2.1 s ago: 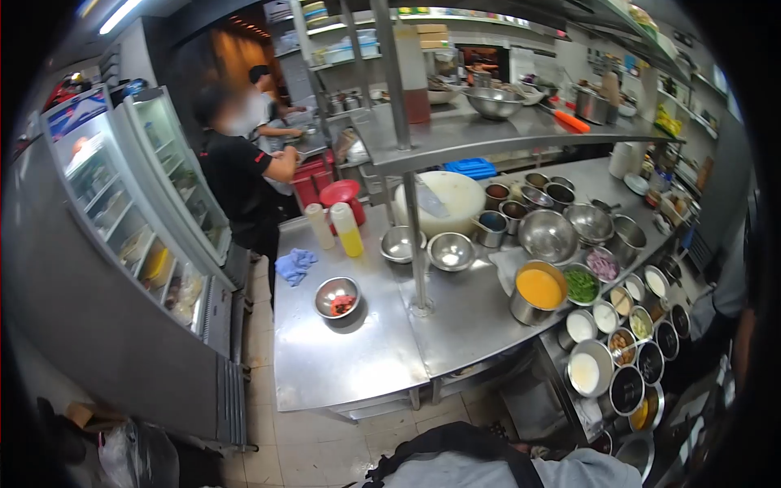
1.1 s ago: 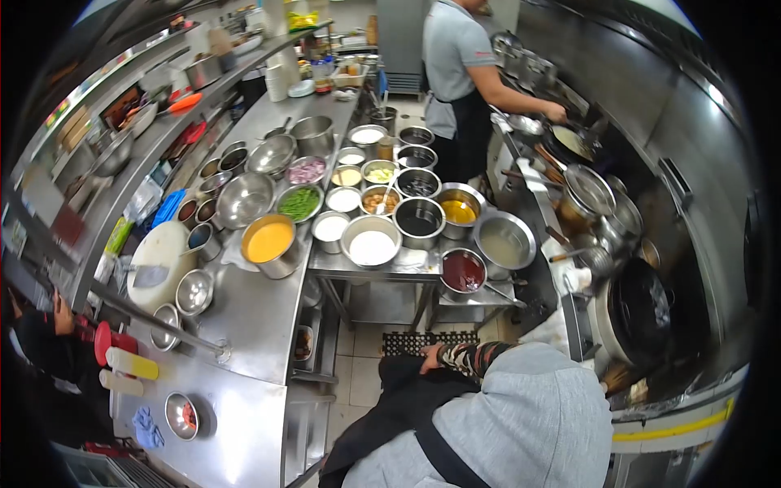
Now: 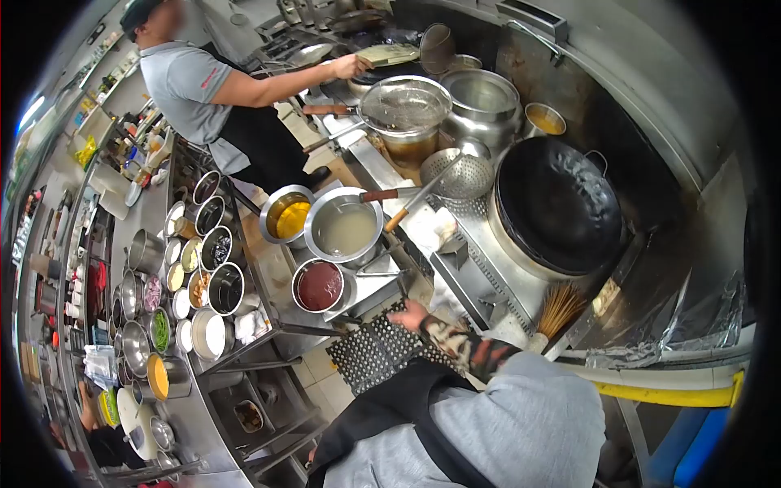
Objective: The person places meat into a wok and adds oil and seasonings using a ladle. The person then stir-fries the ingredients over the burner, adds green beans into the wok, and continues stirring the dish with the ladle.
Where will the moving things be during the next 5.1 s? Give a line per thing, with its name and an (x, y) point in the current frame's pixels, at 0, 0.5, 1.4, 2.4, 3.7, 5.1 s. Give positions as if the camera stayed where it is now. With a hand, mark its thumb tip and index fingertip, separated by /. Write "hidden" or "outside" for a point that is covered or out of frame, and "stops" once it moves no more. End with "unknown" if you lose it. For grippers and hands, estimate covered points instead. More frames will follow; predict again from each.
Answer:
long steel ladle with wooden grip: (436, 182) (431, 175) (300, 227) (292, 218) (307, 203) (512, 219)
left hand: (321, 430)/(324, 431) (344, 466)/(340, 460) (341, 463)/(342, 463) (330, 478)/(330, 477) (332, 476)/(327, 470) (346, 395)/(347, 390)
right hand: (390, 316)/(398, 306) (409, 183)/(393, 194) (334, 298)/(332, 293) (295, 247)/(300, 252) (302, 251)/(309, 254) (527, 341)/(511, 319)

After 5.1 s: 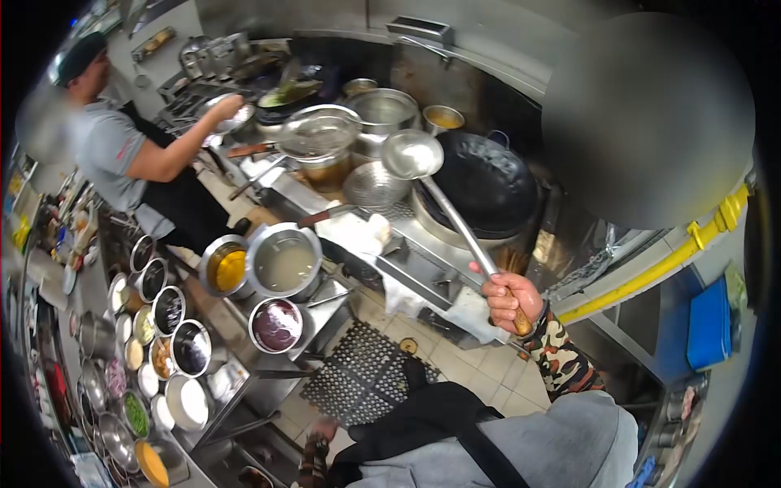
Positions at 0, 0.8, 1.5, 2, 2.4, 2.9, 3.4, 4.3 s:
long steel ladle with wooden grip: (439, 199) (499, 213) hidden hidden (446, 280) (498, 263) (521, 261) (520, 240)
black wok: (476, 183) (465, 210) hidden hidden (449, 215) stops
small steel bowl: outside outside outside outside outside (409, 206) (449, 195) (370, 196)
minced meat with vegetable strips: outside outside outside outside outside (384, 211) (449, 242) (449, 242)
left hand: (342, 422)/(340, 418) (458, 274)/(443, 274) (264, 482)/(259, 477) outside outside (377, 211)/(368, 213) (429, 204)/(426, 203) (334, 215)/(332, 207)
right hand: (494, 277)/(473, 267) (523, 282)/(518, 274) (370, 361)/(344, 330) (289, 454)/(258, 432) (444, 337)/(462, 296) (528, 331)/(529, 310) (542, 343)/(546, 321) (533, 338)/(536, 313)

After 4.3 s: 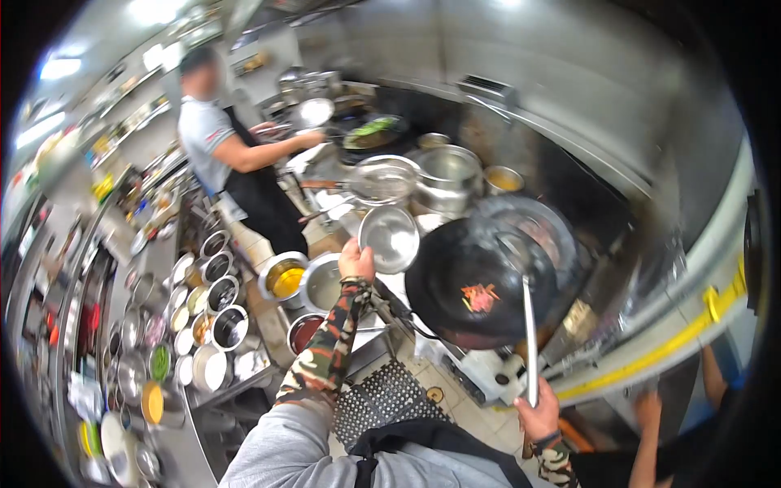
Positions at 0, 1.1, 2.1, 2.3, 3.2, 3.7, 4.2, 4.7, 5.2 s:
long steel ladle with wooden grip: (527, 299) (467, 268) (223, 277) (201, 251) (191, 248) (247, 242) (484, 307) (493, 295) (507, 256)
black wok: (480, 282) (480, 282) (480, 282) (480, 282) (480, 282) (480, 282) (480, 282) (480, 282) (499, 237)
small steel bowl: (389, 238) outside outside outside hidden hidden hidden hidden hidden
minced meat with vegetable strips: (480, 298) (480, 298) (480, 298) (480, 298) (480, 298) (480, 298) (480, 298) (480, 298) (494, 258)
left hand: (368, 250)/(368, 243) (279, 468)/(285, 471) (285, 437)/(290, 440) (257, 418)/(261, 422) (260, 447)/(263, 446) (273, 426)/(272, 430) (314, 406)/(315, 404) (427, 330)/(421, 321) (484, 280)/(476, 282)
right hand: (519, 397)/(530, 374) (485, 358)/(482, 340) (250, 309)/(256, 308) (218, 271)/(222, 272) (202, 253)/(202, 257) (267, 273)/(260, 273) (485, 361)/(487, 354) (495, 356)/(497, 347) (500, 306)/(505, 300)

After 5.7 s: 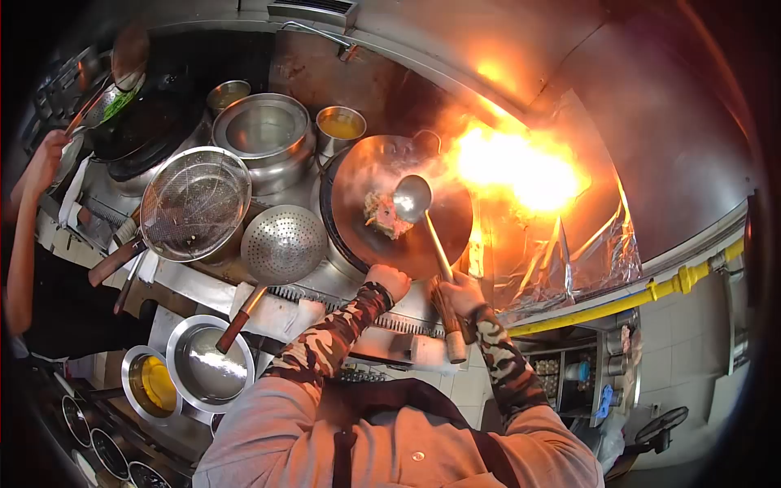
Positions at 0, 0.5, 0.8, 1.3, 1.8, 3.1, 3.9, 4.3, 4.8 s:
long steel ladle with wooden grip: (431, 232) (434, 244) (429, 243) (427, 235) (432, 238) (436, 242) (435, 246) (425, 237) (428, 252)
minced meat with vegetable strips: (384, 215) (390, 220) (387, 223) (390, 222) (393, 226) (392, 223) (395, 227) stops
left hand: (408, 280)/(397, 282) (408, 279)/(396, 282) (407, 282)/(394, 284) (394, 343)/(389, 332) (353, 360)/(349, 353) (350, 367)/(345, 358) (361, 370)/(357, 361) (364, 367)/(360, 357) (373, 362)/(370, 351)
right hand: (443, 285)/(447, 288) (451, 296)/(453, 279) (453, 297)/(455, 276) (457, 292)/(454, 272) (460, 293)/(459, 269) (451, 297)/(450, 282) (447, 300)/(444, 283) (453, 290)/(452, 266) (464, 309)/(461, 283)

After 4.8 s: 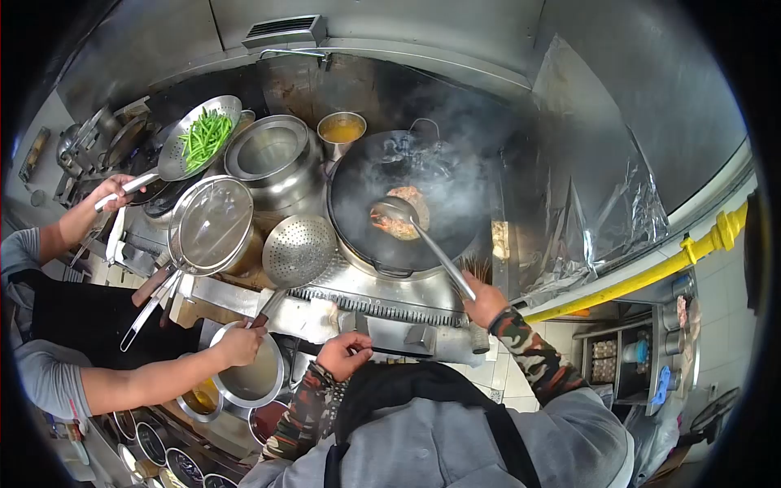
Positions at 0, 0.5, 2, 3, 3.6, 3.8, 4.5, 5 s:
long steel ladle with wooden grip: (425, 238) (429, 231) (444, 220) (383, 149) (288, 144) (294, 144) (292, 168) (276, 170)
left hand: (370, 353)/(369, 342) (363, 328)/(345, 302) (373, 375)/(372, 365) (345, 370)/(346, 368) (328, 390)/(330, 391) (330, 386)/(331, 386) (323, 374)/(322, 375) (311, 377)/(309, 377)
right hand: (470, 294)/(465, 266) (471, 288)/(468, 262) (487, 281)/(483, 254) (414, 196)/(417, 195) (308, 160)/(312, 162) (312, 154)/(318, 155) (334, 204)/(329, 190) (302, 168)/(299, 177)

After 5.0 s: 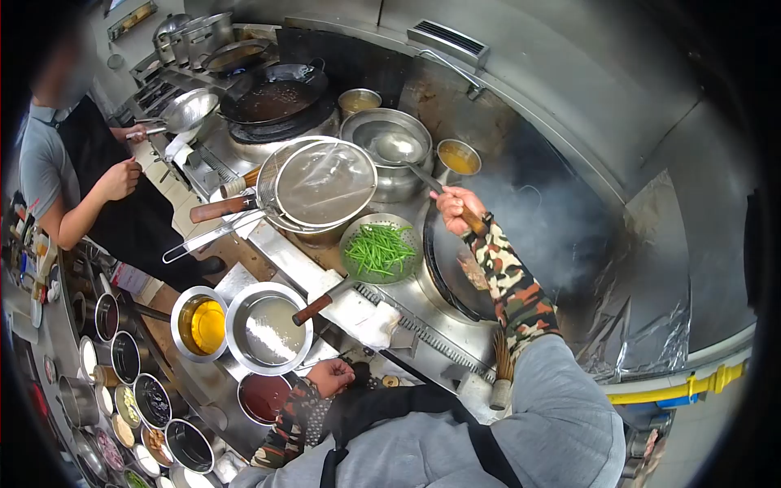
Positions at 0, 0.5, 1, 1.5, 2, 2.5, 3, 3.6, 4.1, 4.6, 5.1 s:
long steel ladle with wooden grip: (419, 173) (434, 234) (420, 162) (495, 212) (547, 253) (481, 211) (525, 265) (536, 269) (518, 268) (521, 317) (528, 293)
minced meat with vegetable strips: (473, 268) (473, 268) (473, 268) (473, 268) (473, 268) (473, 268) (473, 268) (484, 264) (486, 267) (495, 269) (486, 263)
left hand: (355, 375)/(352, 375) (367, 372)/(364, 370) (356, 375)/(354, 373) (375, 369)/(373, 367) (396, 382)/(395, 378) (385, 379)/(383, 375) (400, 377)/(398, 373) (423, 388)/(422, 382) (423, 393)/(422, 387) (423, 396)/(424, 390) (419, 402)/(421, 396)
right hand: (444, 186)/(437, 191) (455, 282)/(454, 269) (422, 192)/(424, 193) (517, 255)/(509, 252) (551, 296)/(550, 296) (497, 250)/(496, 251) (534, 311)/(530, 302) (530, 319)/(537, 303) (534, 324)/(536, 301) (542, 377)/(545, 353) (530, 340)/(536, 321)

